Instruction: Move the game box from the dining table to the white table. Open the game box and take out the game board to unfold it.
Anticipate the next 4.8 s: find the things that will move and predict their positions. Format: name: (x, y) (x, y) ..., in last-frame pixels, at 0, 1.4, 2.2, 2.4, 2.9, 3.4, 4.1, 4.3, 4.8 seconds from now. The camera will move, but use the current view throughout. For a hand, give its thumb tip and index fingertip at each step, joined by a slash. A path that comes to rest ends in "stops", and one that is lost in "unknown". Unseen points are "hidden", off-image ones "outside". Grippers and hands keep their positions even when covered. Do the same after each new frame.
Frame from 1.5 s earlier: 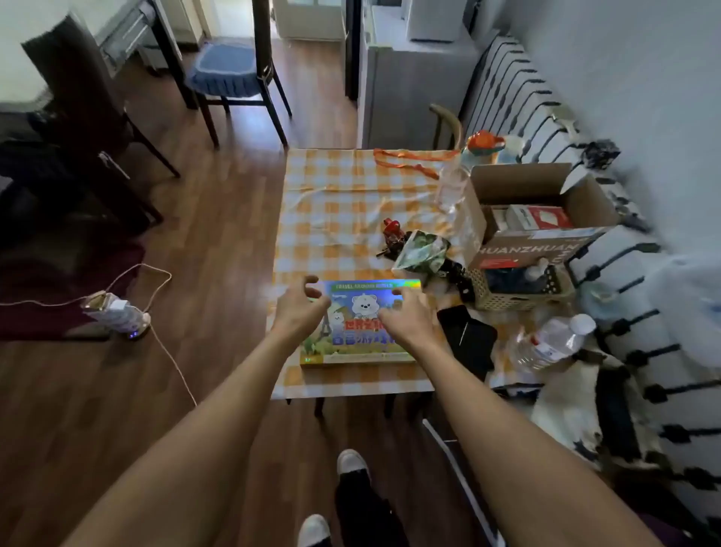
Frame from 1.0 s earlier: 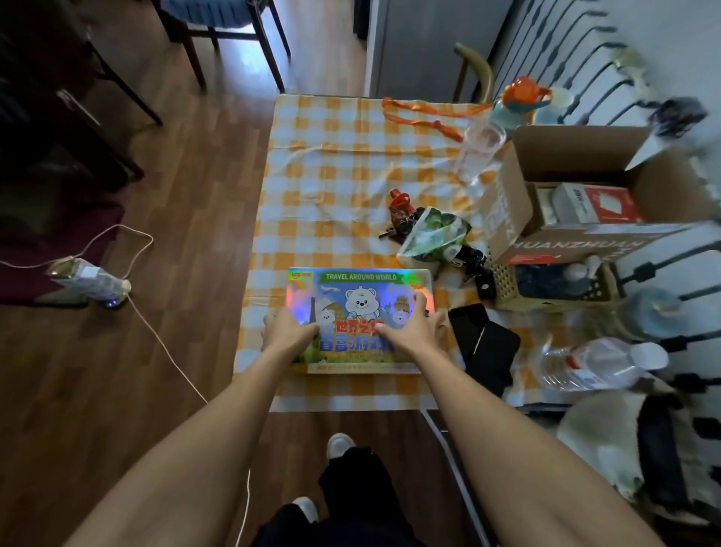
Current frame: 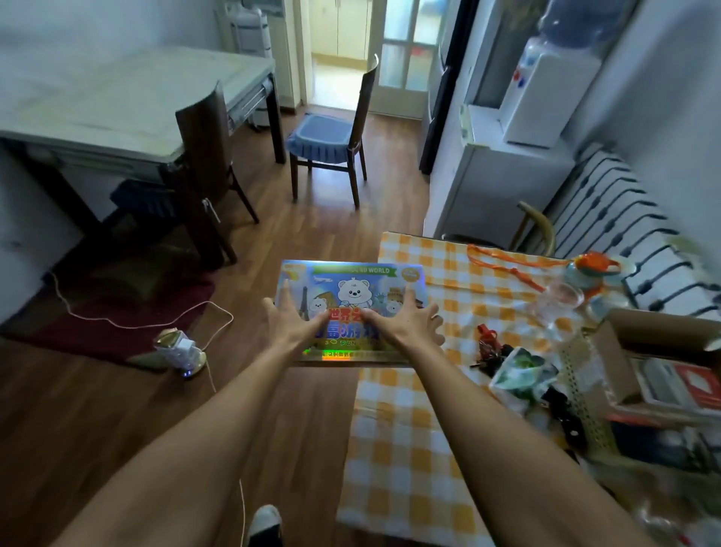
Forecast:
colorful game box: (353, 312) (259, 79) (254, 32) (247, 28) (226, 23) (207, 24) (210, 54) (209, 57) (215, 61)
left hand: (330, 311)/(288, 281) (252, 80)/(230, 73) (247, 35)/(231, 30) (239, 32)/(223, 30) (219, 27)/(205, 27) (201, 28)/(190, 29) (208, 54)/(198, 58) (206, 60)/(196, 62) (214, 61)/(206, 61)
right hand: (361, 307)/(409, 287) (269, 76)/(294, 76) (262, 30)/(275, 33) (254, 24)/(264, 27) (232, 18)/(240, 18) (213, 19)/(217, 20) (212, 47)/(212, 49) (212, 51)/(212, 50) (218, 55)/(215, 55)

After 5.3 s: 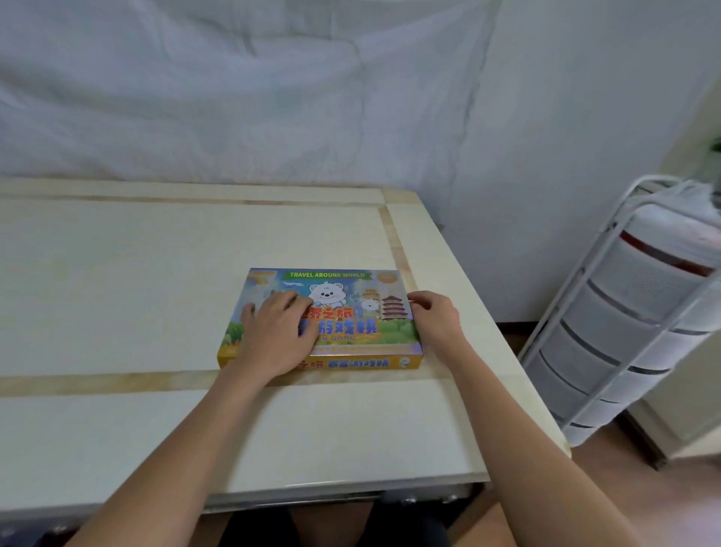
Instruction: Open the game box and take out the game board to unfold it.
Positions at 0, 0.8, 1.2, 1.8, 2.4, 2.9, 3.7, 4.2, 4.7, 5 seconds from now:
colorful game box: (323, 316) (315, 308) (316, 308) (304, 304) (298, 305) (293, 308) (227, 339) (153, 369) (136, 372) (85, 388)
white plastic game tray: hidden hidden hidden hidden (391, 330) (389, 333) (368, 362) (347, 365) (350, 359) (342, 353)
foldable game board: hidden hidden hidden hidden hidden (381, 312) (362, 316) (339, 328) (345, 331) (353, 331)
left hand: (313, 317)/(309, 302) (332, 308)/(318, 291) (344, 306)/(350, 295) (344, 308)/(347, 299) (332, 310)/(333, 302) (327, 314)/(327, 305) (327, 335)/(321, 312) (270, 348)/(270, 325) (256, 347)/(261, 324) (225, 357)/(230, 335)
right hand: (416, 309)/(400, 301) (421, 314)/(400, 295) (408, 303)/(404, 312) (381, 310)/(379, 314) (383, 309)/(388, 316) (371, 310)/(386, 316) (380, 313)/(401, 314) (402, 323)/(423, 314) (322, 335)/(321, 312) (328, 337)/(328, 312)

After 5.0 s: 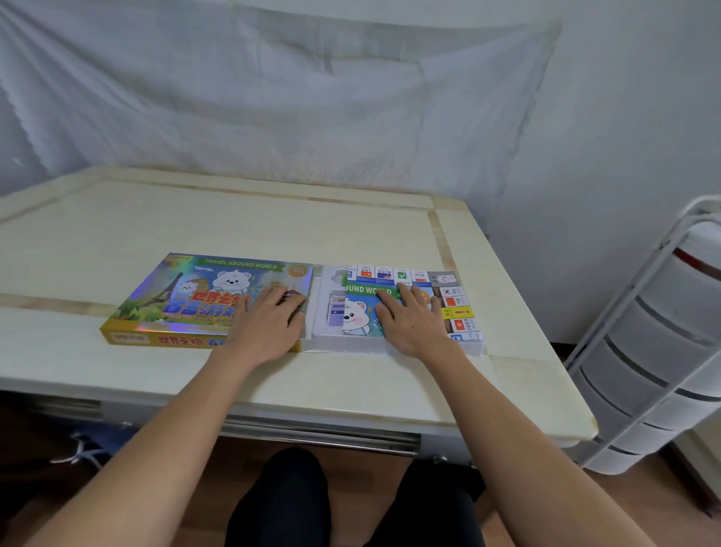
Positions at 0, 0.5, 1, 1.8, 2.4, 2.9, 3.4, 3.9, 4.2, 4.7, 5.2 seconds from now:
colorful game box: (219, 300) (237, 294) (206, 296) (181, 314) stops
white plastic game tray: (392, 321) (404, 320) (403, 318) (395, 318) (355, 283) (218, 295) (207, 297) (193, 291) stops
foldable game board: (403, 303) (413, 303) (414, 303) (401, 304) (363, 264) (221, 271) (209, 274) (243, 266) (324, 251) (410, 270) (426, 275)
left hand: (298, 310)/(301, 296) (317, 318)/(323, 301) (285, 326)/(295, 305) (362, 294)/(348, 283) (330, 256)/(318, 252) (188, 257)/(171, 250) (171, 268)/(157, 253) (188, 246)/(174, 237) (258, 237)/(253, 219) (351, 254)/(355, 227) (379, 257)/(380, 245)
right hand: (382, 305)/(382, 286) (389, 303)/(387, 289) (387, 304)/(387, 290) (443, 300)/(455, 297) (404, 252)/(420, 254) (259, 261)/(278, 262) (239, 270)/(276, 262) (302, 250)/(310, 252) (379, 241)/(383, 243) (472, 257)/(466, 246) (488, 255)/(476, 257)

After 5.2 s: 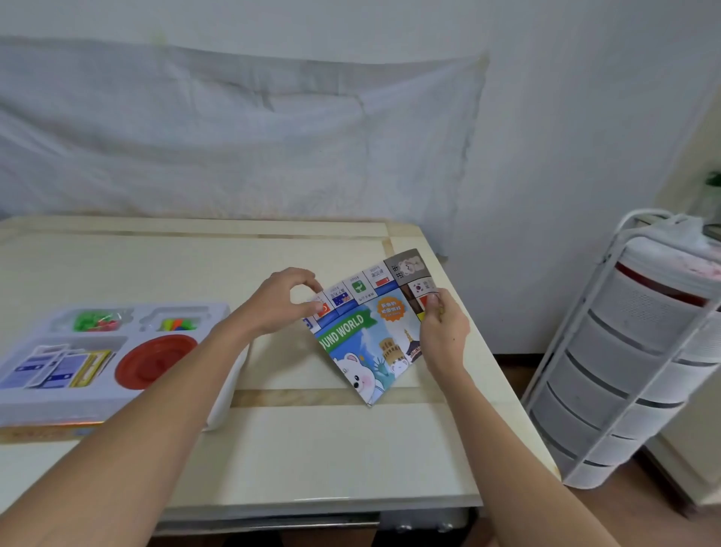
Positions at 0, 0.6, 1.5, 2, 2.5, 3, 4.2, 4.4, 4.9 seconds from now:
foldable game board: (372, 323) (367, 310) (377, 357) (368, 356) (373, 345) (377, 333) (374, 375) (374, 372) (369, 371)
left hand: (321, 308)/(320, 294) (356, 259)/(351, 262) (355, 308)/(354, 301) (349, 315)/(348, 314) (354, 284)/(356, 288) (366, 198)/(373, 204) (359, 307)/(353, 295) (357, 311)/(351, 298) (348, 332)/(338, 311)
right hand: (433, 296)/(421, 299) (418, 267)/(445, 225) (392, 299)/(396, 306) (389, 310)/(385, 312) (392, 288)/(387, 294) (427, 187)/(418, 205) (381, 285)/(378, 281) (382, 300)/(381, 298) (375, 324)/(378, 312)

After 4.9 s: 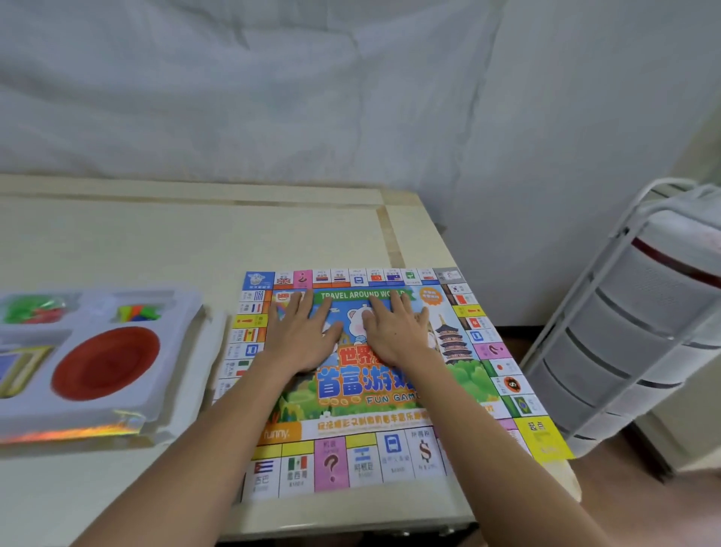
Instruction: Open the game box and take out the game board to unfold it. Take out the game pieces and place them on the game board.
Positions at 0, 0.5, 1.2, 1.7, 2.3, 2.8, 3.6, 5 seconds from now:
small clear plastic bag: (37, 308) (37, 308) (37, 308) (37, 308) (32, 310) (15, 271) (296, 300) (354, 314)
green and red game pieces: (34, 309) (34, 309) (34, 309) (34, 309) (32, 310) (11, 272) hidden (353, 323)
left hand: (340, 318)/(327, 292) (340, 317)/(328, 292) (283, 299)/(289, 284) (12, 343)/(41, 326) outside outside (280, 295)/(270, 293) (357, 298)/(356, 312)
right hand: (370, 308)/(373, 294) (369, 312)/(375, 293) (343, 303)/(342, 287) (123, 324)/(108, 310) (68, 309)/(57, 296) (58, 265)/(35, 262) (318, 300)/(314, 313) (371, 305)/(367, 319)

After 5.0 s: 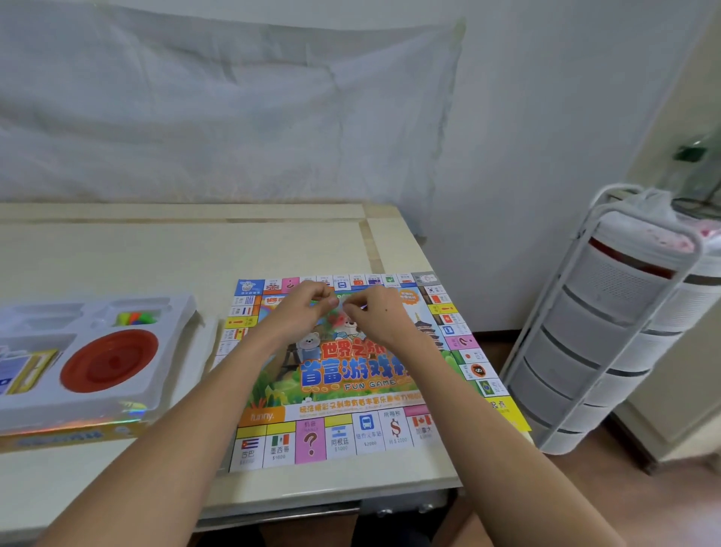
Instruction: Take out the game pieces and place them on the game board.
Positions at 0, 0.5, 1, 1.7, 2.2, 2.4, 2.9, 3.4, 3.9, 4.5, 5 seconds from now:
small clear plastic bag: (336, 312) (372, 282) (393, 278) (403, 277) (392, 269) (374, 269) (321, 266) (187, 309) (48, 294) (41, 317) (47, 312)
green and red game pieces: (335, 320) (368, 284) (388, 280) (409, 293) (407, 300) stops
left hand: (336, 296)/(336, 308) (358, 270)/(367, 275) (379, 260)/(384, 269) (401, 254)/(400, 259) (381, 244)/(383, 253) (354, 254)/(359, 260) (293, 259)/(299, 272) (175, 288)/(181, 289) (23, 299)/(22, 298) (6, 313)/(27, 314) (23, 278)/(42, 277)
right hand: (350, 302)/(347, 316) (390, 281)/(383, 276) (437, 269)/(410, 267) (435, 269)/(408, 270) (432, 269)/(408, 271) (428, 259)/(412, 258) (345, 265)/(341, 271) (218, 290)/(206, 298) (78, 271)/(70, 283) (67, 304)/(70, 314) (78, 283)/(76, 291)

